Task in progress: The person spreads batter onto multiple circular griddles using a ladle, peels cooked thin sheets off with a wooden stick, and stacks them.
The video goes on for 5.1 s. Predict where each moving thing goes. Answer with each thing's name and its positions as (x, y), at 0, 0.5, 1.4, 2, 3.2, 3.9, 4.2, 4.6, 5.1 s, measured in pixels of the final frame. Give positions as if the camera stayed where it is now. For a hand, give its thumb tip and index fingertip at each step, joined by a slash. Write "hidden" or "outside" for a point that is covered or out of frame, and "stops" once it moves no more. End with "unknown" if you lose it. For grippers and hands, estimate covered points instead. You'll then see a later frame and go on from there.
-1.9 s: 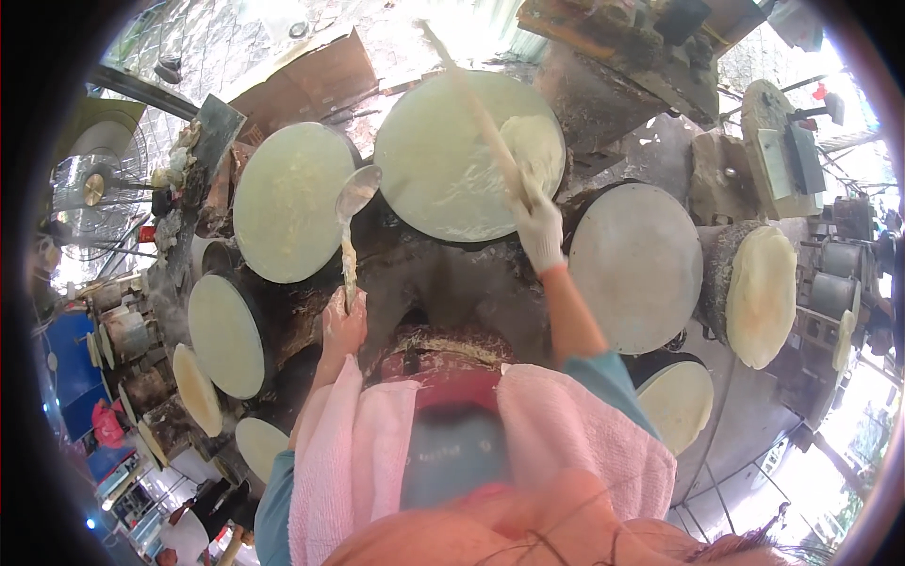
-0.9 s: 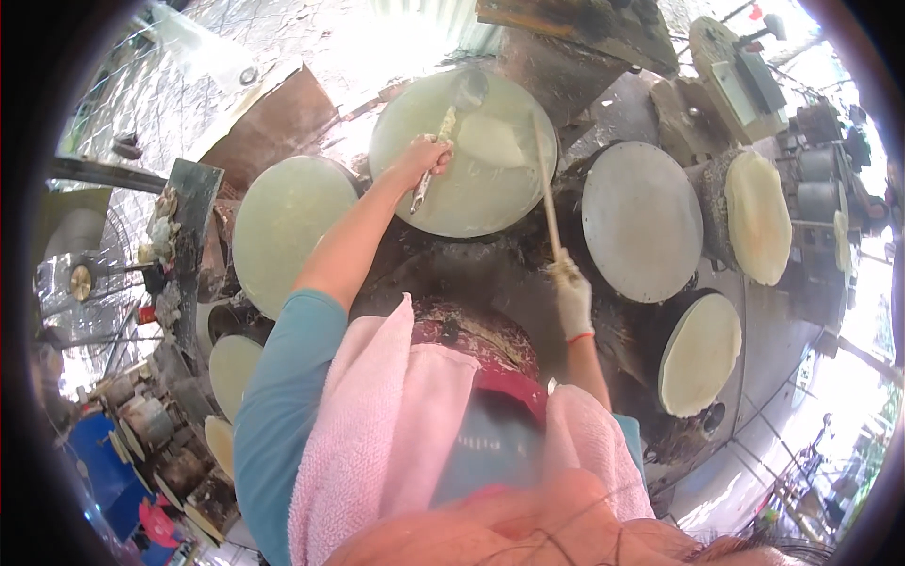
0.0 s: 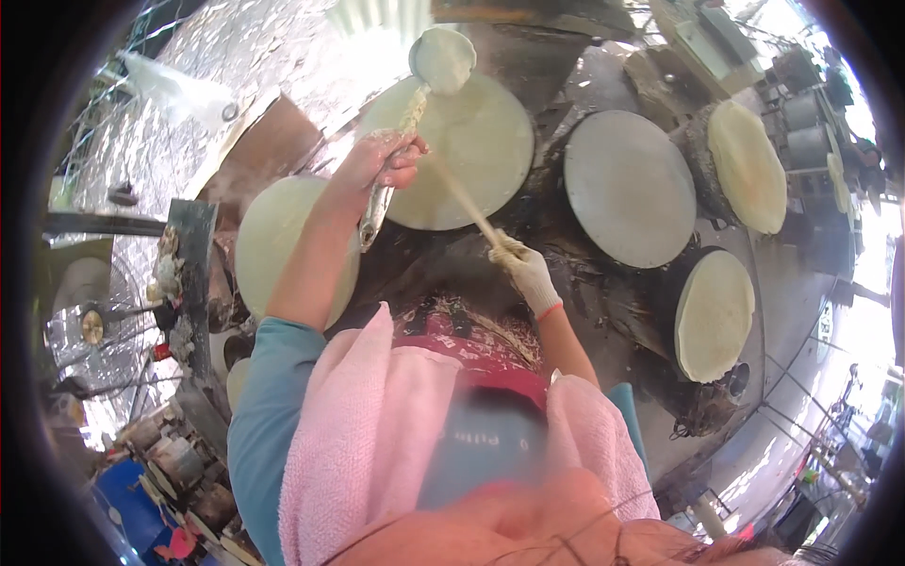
metal ladle: (410, 125) (647, 163) (512, 147) (486, 182) (521, 167) (561, 249) (513, 167) (478, 201) (509, 229)
flat wooden stick: (467, 205) (686, 204) (676, 208) (633, 191) (622, 198) (656, 221) (568, 187) (602, 249) (595, 252)
left hand: (412, 132)/(421, 150) (650, 172)/(648, 188) (498, 203)/(508, 190) (499, 241)/(497, 230) (526, 214)/(519, 204) (531, 276)/(523, 271) (500, 229)/(498, 215) (473, 252)/(466, 249) (514, 280)/(505, 277)
right hand: (493, 253)/(493, 235) (664, 268)/(677, 260) (672, 255)/(673, 248) (659, 239)/(652, 230) (682, 232)/(673, 224) (656, 280)/(647, 282) (570, 216)/(562, 226) (602, 251)/(593, 258) (608, 282)/(604, 284)

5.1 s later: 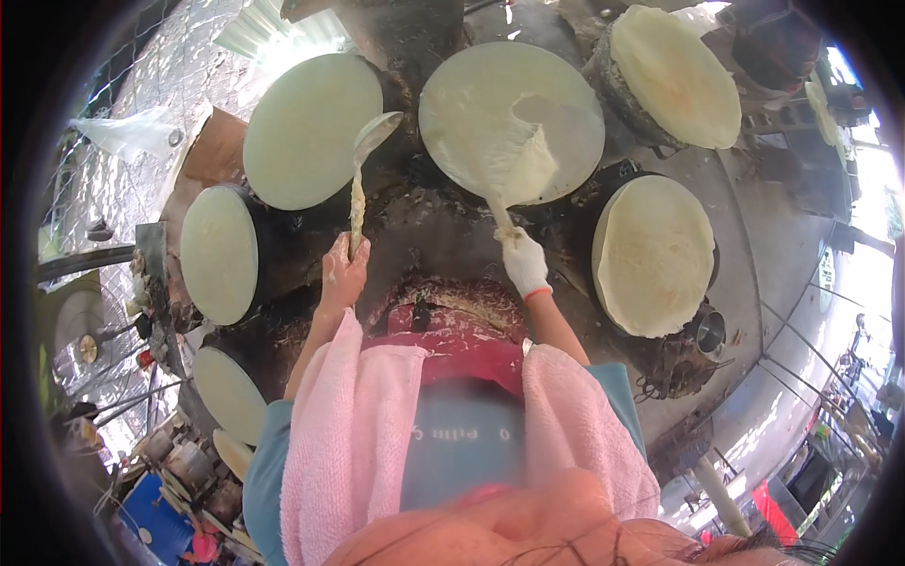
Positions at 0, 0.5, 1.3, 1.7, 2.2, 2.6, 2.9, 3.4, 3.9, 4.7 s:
metal ladle: (358, 191) (371, 199) (385, 201) (419, 174) (463, 119) (490, 128) (478, 136) (447, 92) (495, 136) (421, 110)
flat wooden stick: (495, 201) (566, 165) (537, 67) (582, 206) (551, 169) (513, 180) (487, 178) (576, 199) (709, 305) (850, 156)
thin round cooked sheet: (653, 256) (653, 256) (653, 256) (653, 256) (653, 256) (653, 256) (653, 256) (653, 256) (640, 247) (780, 191)
left hand: (368, 240)/(363, 239) (383, 252)/(381, 255) (396, 254)/(393, 261) (428, 227)/(425, 238) (469, 145)/(461, 159) (498, 143)/(496, 147) (488, 143)/(487, 146) (428, 92)/(446, 103) (457, 140)/(482, 155) (406, 125)/(422, 137)
right hand: (512, 233)/(512, 235) (581, 213)/(574, 218) (568, 134)/(578, 112) (581, 223)/(577, 221) (562, 222)/(561, 214) (504, 234)/(504, 227) (489, 215)/(484, 217) (551, 267)/(560, 253) (688, 307)/(690, 306) (839, 193)/(848, 182)

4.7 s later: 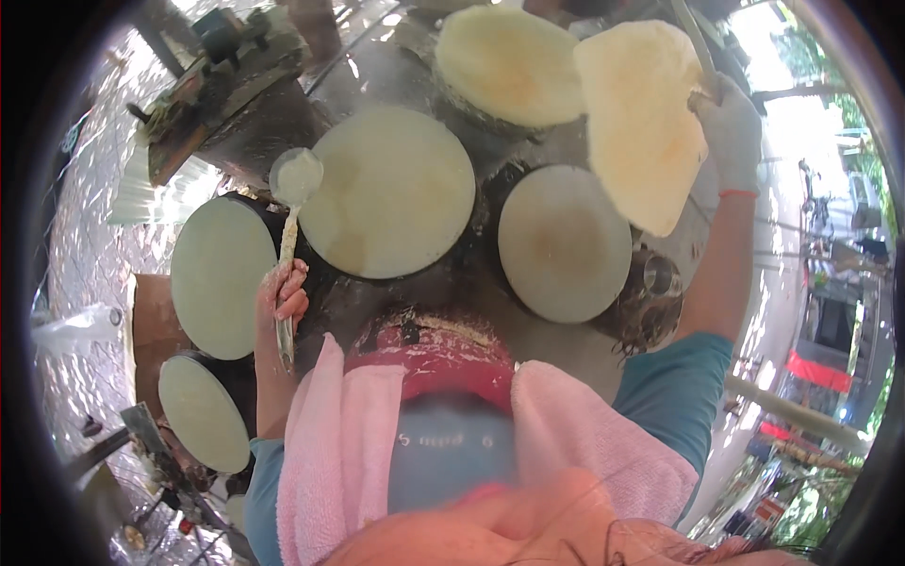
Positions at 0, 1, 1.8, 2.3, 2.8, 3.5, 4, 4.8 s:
metal ladle: (288, 243) (273, 330) (200, 333) (196, 292) (238, 279) (235, 289) (205, 357) (262, 482)
flat wooden stick: (699, 50) (333, 84) (221, 346) (213, 319) (251, 334) (244, 338) (244, 381) (288, 466)
thin round cooked sheet: (643, 125) (507, 70) stops
small dark wiping pad: hidden hidden hidden hidden (587, 165) (544, 320) (506, 172) hidden
left hand: (284, 262)/(301, 266) (281, 350)/(299, 344) (207, 351)/(218, 346) (187, 319)/(196, 313) (218, 311)/(241, 303) (208, 318)/(235, 315) (202, 380)/(217, 372) (279, 498)/(278, 484)
right hand: (702, 95)/(708, 76) (421, 131)/(417, 99) (180, 124)/(166, 103) (458, 264)/(465, 226) (580, 167)/(604, 152) (533, 319)/(569, 320) (490, 178)/(527, 153) (166, 146)/(155, 108)

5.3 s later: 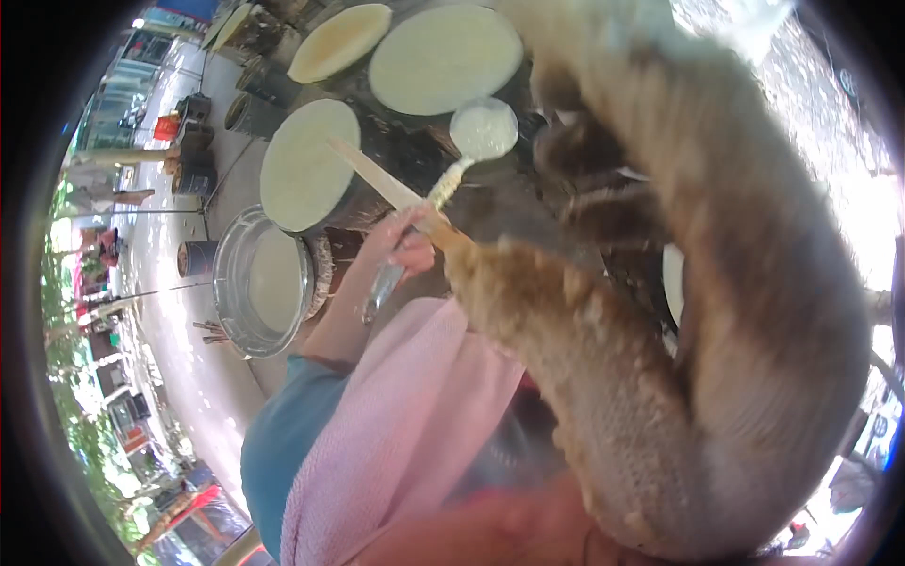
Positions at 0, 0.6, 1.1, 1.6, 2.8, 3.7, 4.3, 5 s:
metal ladle: (441, 191) (313, 242) (260, 269) (238, 317) (227, 263) (220, 246) (218, 256) (228, 286)
flat wooden stick: (410, 205) (297, 262) hidden hidden (549, 106) (533, 64) (459, 5) outside
thin round cooked sheet: (445, 59) (445, 59) (445, 59) (445, 59) (445, 59) (445, 59) (407, 55) (286, 50)
left hand: (421, 201)/(427, 224) (307, 260)/(318, 278) (274, 349)/(288, 355) (267, 387)/(281, 388) (223, 278)/(228, 268) (213, 262)/(217, 247) (214, 274)/(216, 267) (227, 297)/(232, 288)
right hand: (484, 278)/(415, 132) (217, 309)/(176, 273) (237, 336)/(191, 306) (232, 383)/(196, 363) (556, 155)/(580, 144) (558, 87)/(569, 76) (483, 31)/(482, 25) outside

